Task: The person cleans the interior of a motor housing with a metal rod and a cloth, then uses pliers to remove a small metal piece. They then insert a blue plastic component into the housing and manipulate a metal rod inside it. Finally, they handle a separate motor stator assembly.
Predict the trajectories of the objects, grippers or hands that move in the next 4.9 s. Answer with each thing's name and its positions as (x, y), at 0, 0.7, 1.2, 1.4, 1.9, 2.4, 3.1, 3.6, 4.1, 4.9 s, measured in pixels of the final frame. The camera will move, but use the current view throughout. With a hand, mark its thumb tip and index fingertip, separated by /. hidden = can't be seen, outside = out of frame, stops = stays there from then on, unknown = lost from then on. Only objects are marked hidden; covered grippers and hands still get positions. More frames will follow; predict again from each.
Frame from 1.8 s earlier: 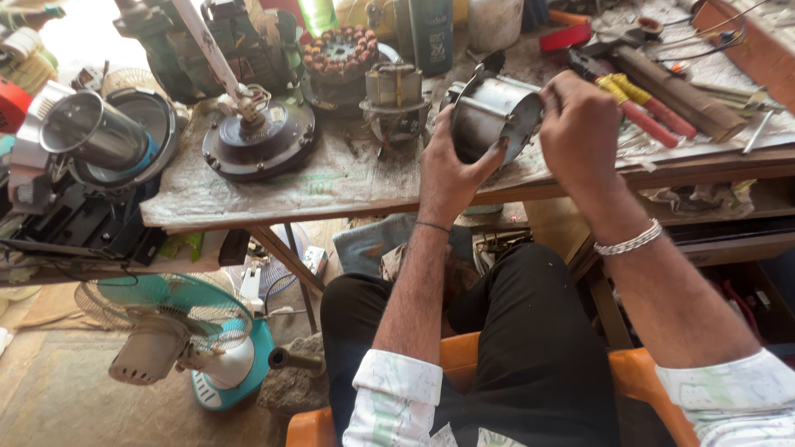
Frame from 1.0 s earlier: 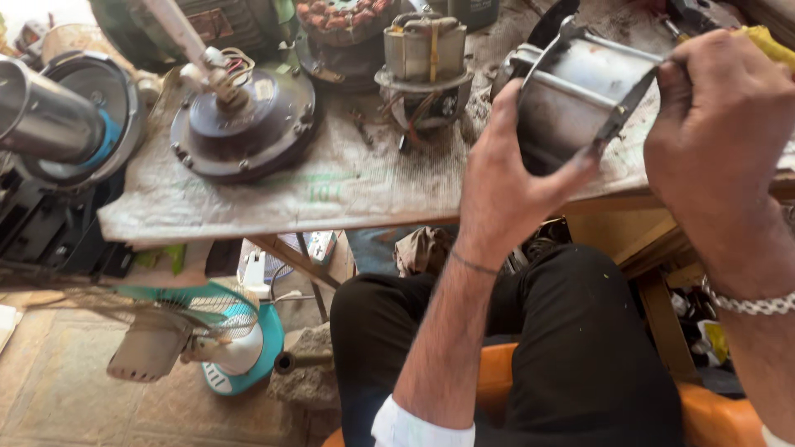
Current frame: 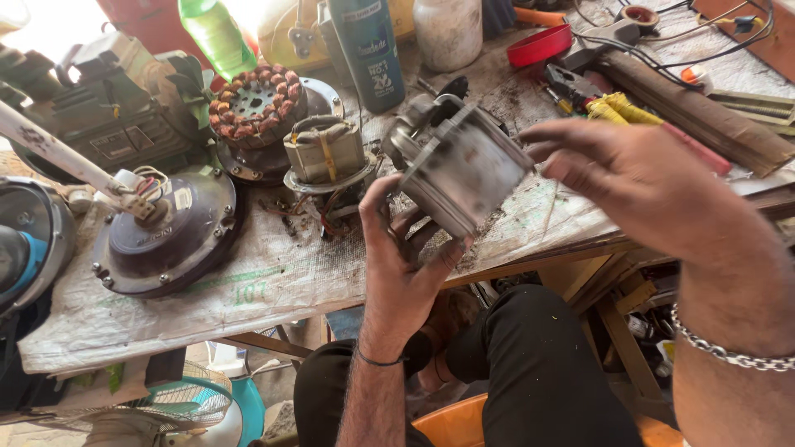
cylindrical metal motor housing: (457, 165) (440, 173) (428, 175) (434, 170) (458, 110) (481, 77) (485, 99) stops
motor rotor with shaft and fan disc: (472, 102) (485, 124) (502, 90) (577, 71) (609, 84) (628, 83) (543, 139) (500, 175) (503, 176) (487, 185)
motor stator assembly with wires: (328, 164) (328, 164) (328, 164) (328, 164) (328, 164) (328, 164) (328, 164) (325, 161) (359, 165) (356, 142)
left hand: (463, 243)/(404, 178) (454, 241)/(401, 193) (447, 241)/(393, 194) (453, 239)/(397, 191) (467, 177)/(431, 119) (452, 135)/(485, 75) (433, 162)/(397, 128) (379, 162)/(260, 155) (395, 197)/(322, 144) (387, 176)/(349, 113)
right hand: (550, 174)/(537, 141) (493, 158)/(511, 127) (503, 105)/(515, 120) (585, 88)/(586, 86) (591, 102)/(593, 94) (609, 102)/(606, 94) (519, 158)/(535, 124) (501, 199)/(506, 148) (500, 190)/(515, 144) (501, 180)/(517, 148)

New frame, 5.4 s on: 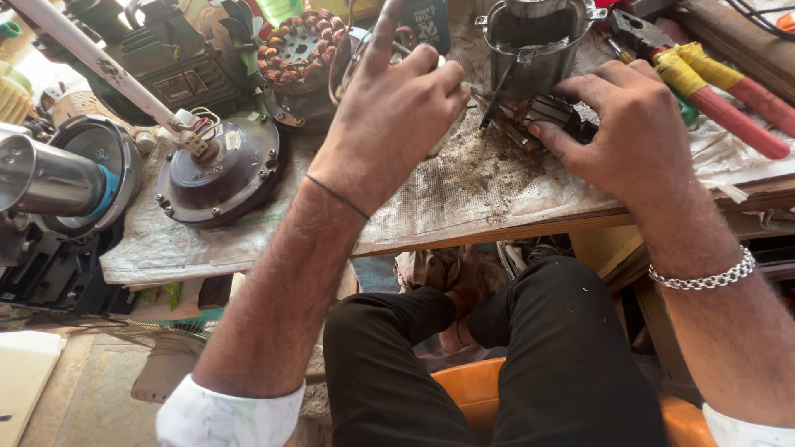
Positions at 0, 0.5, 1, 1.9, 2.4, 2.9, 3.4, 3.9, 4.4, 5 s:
motor stator assembly with wires: (395, 81) (396, 92) (408, 129) (408, 139) (410, 140) (412, 142) (417, 144) (411, 140) (420, 137) (422, 132)
left hand: (409, 110)/(445, 104) (395, 103)/(426, 76) (434, 161)/(392, 92) (434, 175)/(385, 111) (440, 170)/(390, 110) (434, 175)/(388, 112) (435, 177)/(394, 112) (427, 165)/(396, 111) (426, 173)/(416, 119) (417, 170)/(417, 112)
right hand: (541, 131)/(565, 97) (545, 133)/(565, 95) (506, 181)/(495, 163) (502, 165)/(516, 160) (502, 162)/(515, 150) (493, 169)/(513, 153) (479, 136)/(487, 129) (488, 112)/(504, 105) (557, 82)/(578, 83) (596, 86)/(596, 51)

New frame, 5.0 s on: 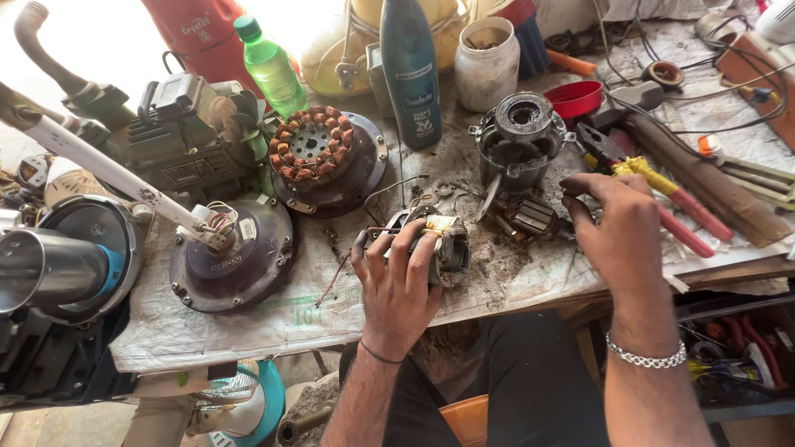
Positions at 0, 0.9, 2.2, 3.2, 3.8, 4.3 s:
motor stator assembly with wires: (431, 245) (424, 249) (422, 251) (422, 250) (417, 253) (424, 263)
left hand: (425, 271)/(431, 238) (426, 271)/(422, 238) (432, 270)/(418, 240) (431, 289)/(436, 242) (437, 288)/(386, 224) (454, 296)/(404, 233)
right hand: (570, 203)/(569, 178) (574, 200)/(576, 182) (488, 197)/(552, 94) (455, 260)/(464, 213) (439, 287)/(460, 237) (429, 323)/(460, 261)

